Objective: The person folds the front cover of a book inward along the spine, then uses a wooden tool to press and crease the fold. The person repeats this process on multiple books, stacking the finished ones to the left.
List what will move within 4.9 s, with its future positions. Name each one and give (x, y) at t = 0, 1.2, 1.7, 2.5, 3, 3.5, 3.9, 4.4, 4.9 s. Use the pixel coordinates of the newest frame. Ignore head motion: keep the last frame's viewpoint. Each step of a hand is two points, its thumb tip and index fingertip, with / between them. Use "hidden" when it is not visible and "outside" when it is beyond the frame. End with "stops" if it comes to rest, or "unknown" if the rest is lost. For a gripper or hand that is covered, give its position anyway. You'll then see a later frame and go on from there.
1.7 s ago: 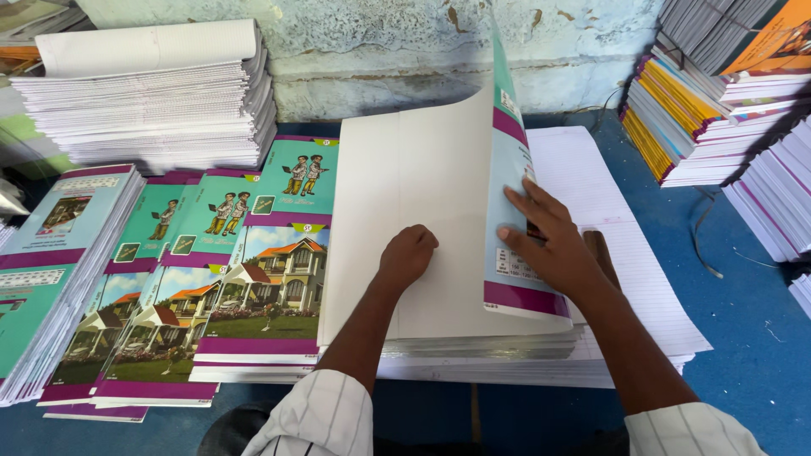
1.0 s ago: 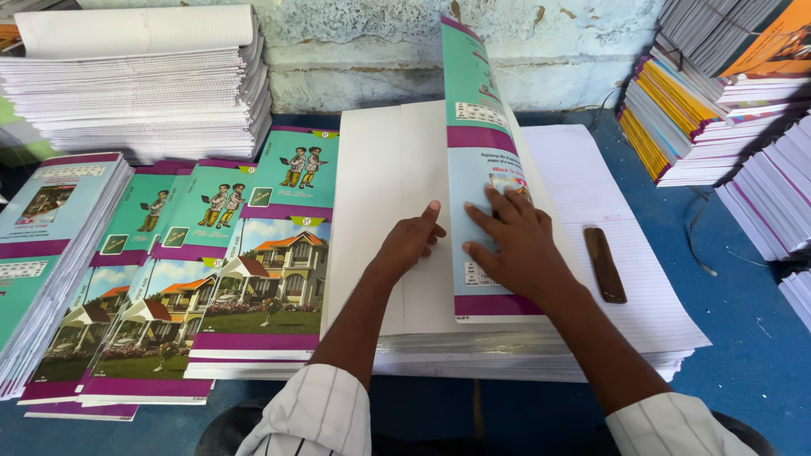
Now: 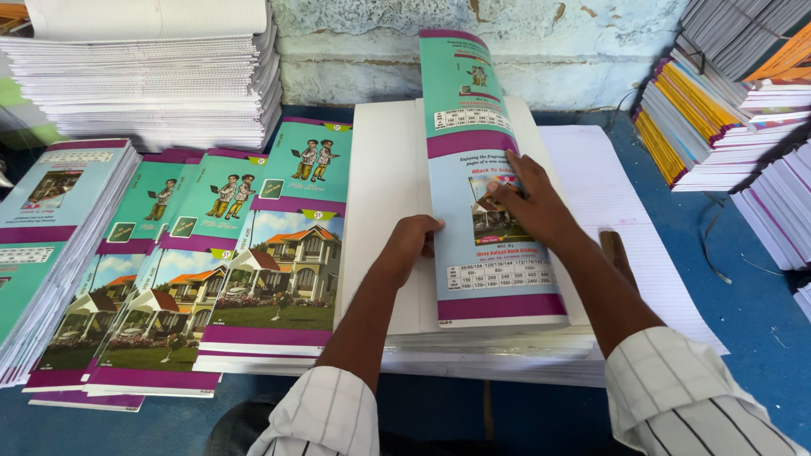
teal and purple book cover: (482, 181) (477, 190) stops
left hand: (440, 219)/(442, 234) (432, 224)/(396, 209) (431, 229)/(404, 222) (428, 229)/(407, 222) (418, 229)/(407, 224) (414, 228)/(408, 226) (434, 224)/(429, 216) (450, 225)/(438, 214) (448, 220)/(446, 194)
right hand: (491, 185)/(509, 152) (484, 200)/(500, 171) (477, 203)/(493, 172) (479, 197)/(493, 165) (475, 199)/(490, 168) (475, 201)/(489, 172) (475, 202)/(489, 173) (474, 204)/(487, 173) (492, 190)/(492, 175)

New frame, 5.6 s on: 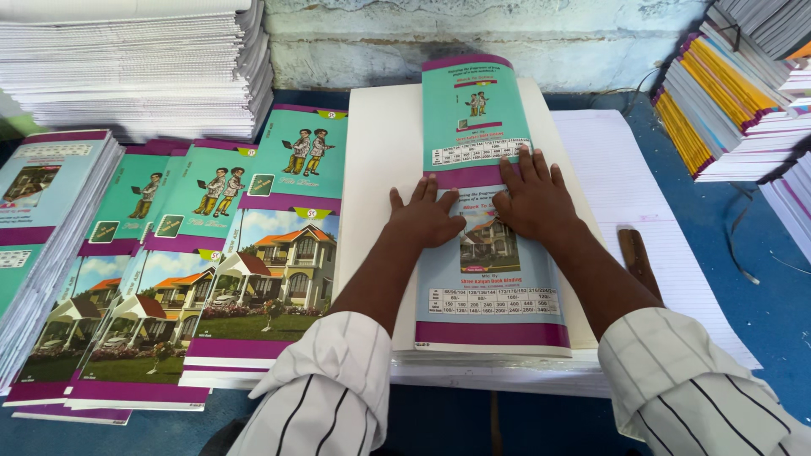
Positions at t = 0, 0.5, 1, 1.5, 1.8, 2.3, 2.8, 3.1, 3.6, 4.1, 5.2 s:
flat brown wooden tool: (639, 269) (639, 269) (639, 269) (639, 269) (639, 269) (639, 269) (639, 269) (639, 269) (639, 269) (638, 273) (608, 209)
left hand: (461, 221)/(452, 188) (468, 228)/(453, 189) (482, 258)/(449, 192) (486, 252)/(447, 189) (486, 251)/(448, 187) (486, 250)/(449, 187) (488, 251)/(449, 189) (484, 251)/(449, 188) (485, 255)/(448, 190) (482, 258)/(448, 193) (480, 262)/(449, 189)
right hand: (499, 194)/(506, 158) (500, 199)/(506, 165) (496, 203)/(503, 167) (496, 205)/(513, 175) (494, 218)/(526, 185) (499, 231)/(532, 199) (499, 237)/(533, 201) (509, 233)/(534, 207) (545, 218)/(546, 210) (633, 251)/(653, 237) (616, 226)/(614, 198)

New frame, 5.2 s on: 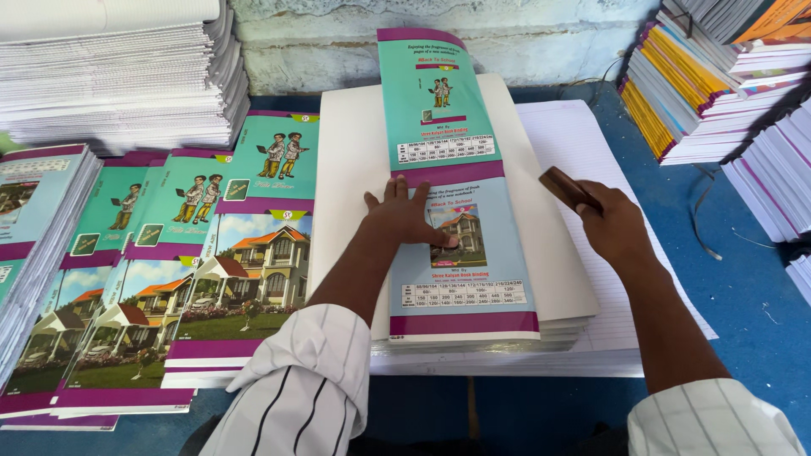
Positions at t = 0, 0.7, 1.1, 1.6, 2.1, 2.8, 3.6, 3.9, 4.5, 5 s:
flat brown wooden tool: (573, 194) (506, 210) (502, 187) (495, 162) (492, 149) (500, 177) (503, 181) (505, 195) (506, 223) (514, 242)
right hand: (581, 209)/(578, 183) (514, 218)/(505, 193) (508, 194)/(501, 170) (502, 168)/(495, 146) (500, 157)/(494, 135) (505, 185)/(499, 163) (510, 189)/(505, 165) (512, 201)/(505, 177) (517, 230)/(503, 208) (523, 250)/(509, 226)

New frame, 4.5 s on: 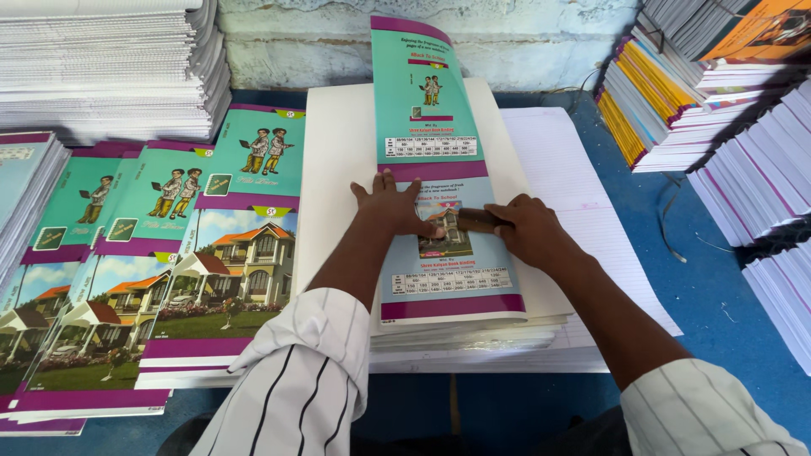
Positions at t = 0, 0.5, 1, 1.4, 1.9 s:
flat brown wooden tool: (490, 223) (497, 241) (495, 228) (496, 209) (502, 234)
right hand: (500, 230)/(487, 208) (506, 249)/(492, 226) (505, 236)/(495, 211) (504, 216)/(496, 193) (512, 241)/(496, 219)

